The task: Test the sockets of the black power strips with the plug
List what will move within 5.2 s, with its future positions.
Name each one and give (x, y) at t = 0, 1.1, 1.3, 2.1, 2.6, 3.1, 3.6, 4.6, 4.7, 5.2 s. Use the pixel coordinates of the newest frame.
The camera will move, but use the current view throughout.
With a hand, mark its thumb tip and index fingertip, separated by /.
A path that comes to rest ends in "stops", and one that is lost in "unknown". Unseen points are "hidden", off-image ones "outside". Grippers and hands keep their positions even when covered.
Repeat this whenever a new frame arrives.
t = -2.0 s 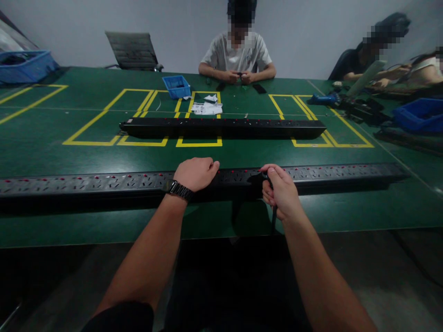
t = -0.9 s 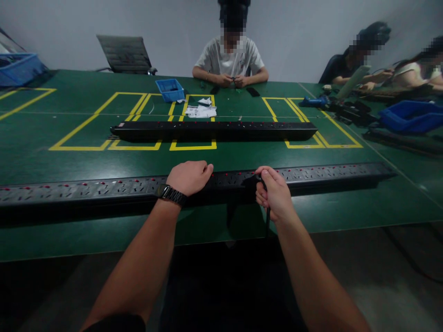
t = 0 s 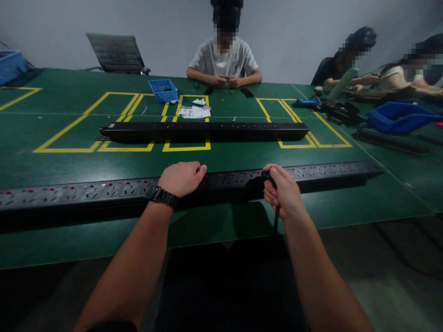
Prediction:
black plug with cord: (267, 176) (264, 177) (264, 178) (265, 177) (265, 175) (297, 163) (279, 176) (282, 173) (299, 165) (324, 183)
left hand: (206, 166)/(197, 177) (206, 166)/(197, 176) (207, 166)/(197, 176) (206, 166)/(197, 177) (206, 165)/(198, 177) (207, 166)/(198, 177) (207, 166)/(198, 176) (206, 165)/(197, 175) (206, 164)/(198, 175) (228, 196)/(212, 176)
right hand: (269, 168)/(267, 170) (266, 168)/(264, 171) (266, 169)/(263, 171) (268, 170)/(266, 172) (268, 169)/(266, 172) (303, 152)/(299, 156) (281, 167)/(279, 170) (287, 166)/(286, 168) (305, 158)/(302, 161) (320, 180)/(323, 178)

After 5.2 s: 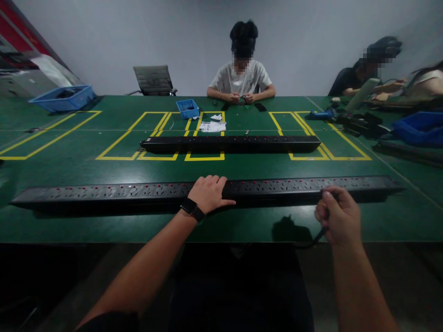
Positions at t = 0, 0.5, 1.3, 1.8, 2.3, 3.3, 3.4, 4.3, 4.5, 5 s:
black plug with cord: (325, 196) (325, 199) (258, 181) (257, 179) (255, 180) (256, 181) (256, 182) (255, 181) (270, 169) (273, 179)
long black power strip: (210, 193) (194, 190) (176, 188) (171, 186) (171, 186) (170, 188) (171, 188) stops
left hand: (237, 203)/(225, 184) (219, 198)/(212, 182) (250, 190)/(246, 175) stops
right hand: (321, 193)/(325, 192) (326, 193)/(322, 191) (260, 176)/(257, 175) (257, 174)/(256, 173) (257, 174)/(255, 175) (257, 176)/(256, 176) (257, 176)/(256, 176) (257, 176)/(257, 178) (275, 158)/(269, 160) (275, 173)/(274, 173)

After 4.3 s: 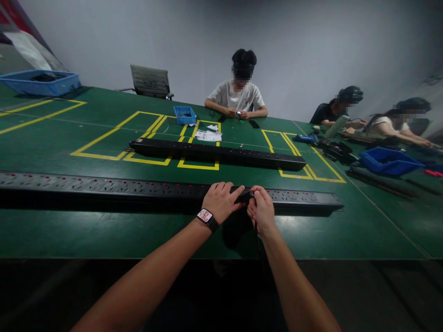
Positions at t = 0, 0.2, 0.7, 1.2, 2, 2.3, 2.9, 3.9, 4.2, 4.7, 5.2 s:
black plug with cord: (251, 195) (270, 185) (268, 195) (264, 196) (264, 197) (264, 197) (266, 195) (275, 197) stops
right hand: (253, 190)/(253, 192) (276, 176)/(270, 177) (271, 188)/(269, 188) (265, 191)/(263, 190) (265, 191)/(263, 191) (264, 190)/(263, 191) (268, 189)/(266, 190) (276, 192)/(275, 191) stops

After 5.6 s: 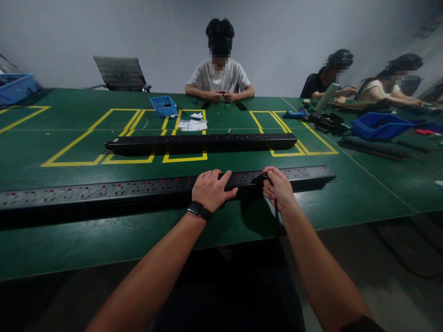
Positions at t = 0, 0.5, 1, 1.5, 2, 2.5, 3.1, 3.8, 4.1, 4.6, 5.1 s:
black plug with cord: (266, 176) (266, 177) (265, 176) (288, 162) (279, 174) (278, 175) (277, 175) (299, 170) (293, 170) (289, 173) (288, 173)
right hand: (266, 172)/(266, 171) (266, 172)/(266, 172) (266, 172)/(266, 172) (292, 155)/(289, 156) (281, 169)/(279, 169) (279, 169)/(277, 170) (279, 170)/(278, 172) (302, 166)/(299, 167) (294, 165)/(292, 165) (290, 167)/(288, 168) (289, 167)/(287, 169)

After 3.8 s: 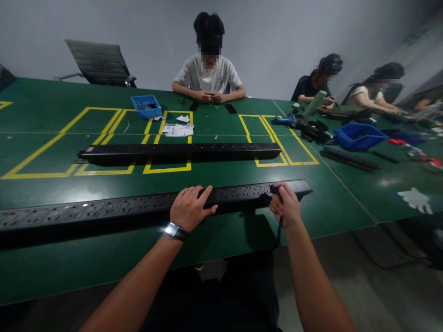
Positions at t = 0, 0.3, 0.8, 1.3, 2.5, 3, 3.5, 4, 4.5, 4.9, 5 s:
black plug with cord: (275, 190) (270, 189) (266, 191) (266, 190) (292, 182) (280, 192) (258, 195) (231, 197) (232, 196) (235, 196) (235, 196)
long black power strip: (125, 211) (124, 212) (124, 210) (124, 211) (128, 211) (127, 210) (80, 224) (65, 224) stops
left hand: (215, 204)/(211, 188) (215, 205)/(211, 188) (215, 204)/(211, 187) (216, 204)/(211, 187) (215, 205)/(210, 188) (215, 204)/(210, 187) (162, 214)/(163, 196) (157, 214)/(152, 194) stops
right hand: (278, 187)/(275, 187) (271, 185)/(270, 184) (268, 185)/(266, 185) (267, 185)/(265, 185) (297, 179)/(294, 178) (284, 189)/(282, 189) (263, 191)/(259, 191) (233, 192)/(229, 194) (234, 192)/(229, 193) (236, 191)/(232, 192) (238, 191)/(234, 191)

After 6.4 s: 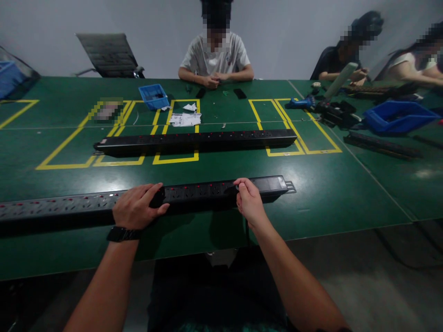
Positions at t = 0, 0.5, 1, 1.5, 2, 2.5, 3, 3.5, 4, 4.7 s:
black plug with cord: (237, 188) (238, 187) (239, 188) (239, 186) (258, 179) (237, 189) (229, 187) (229, 188) (231, 188) (228, 189)
long black power strip: (85, 208) (86, 209) (87, 207) (90, 203) (85, 204) (70, 207) stops
left hand: (168, 203)/(161, 184) (169, 203)/(161, 184) (168, 202)/(161, 185) (169, 201)/(163, 187) (220, 201)/(214, 182) (194, 205)/(192, 186) (196, 204)/(194, 184) stops
right hand: (239, 182)/(235, 184) (241, 183)/(237, 184) (243, 184)/(237, 185) (243, 183)/(238, 182) (260, 176)/(258, 174) (240, 186)/(237, 185) (231, 184)/(228, 183) (232, 185)/(228, 184) (233, 183)/(231, 183) (231, 185)/(228, 185)

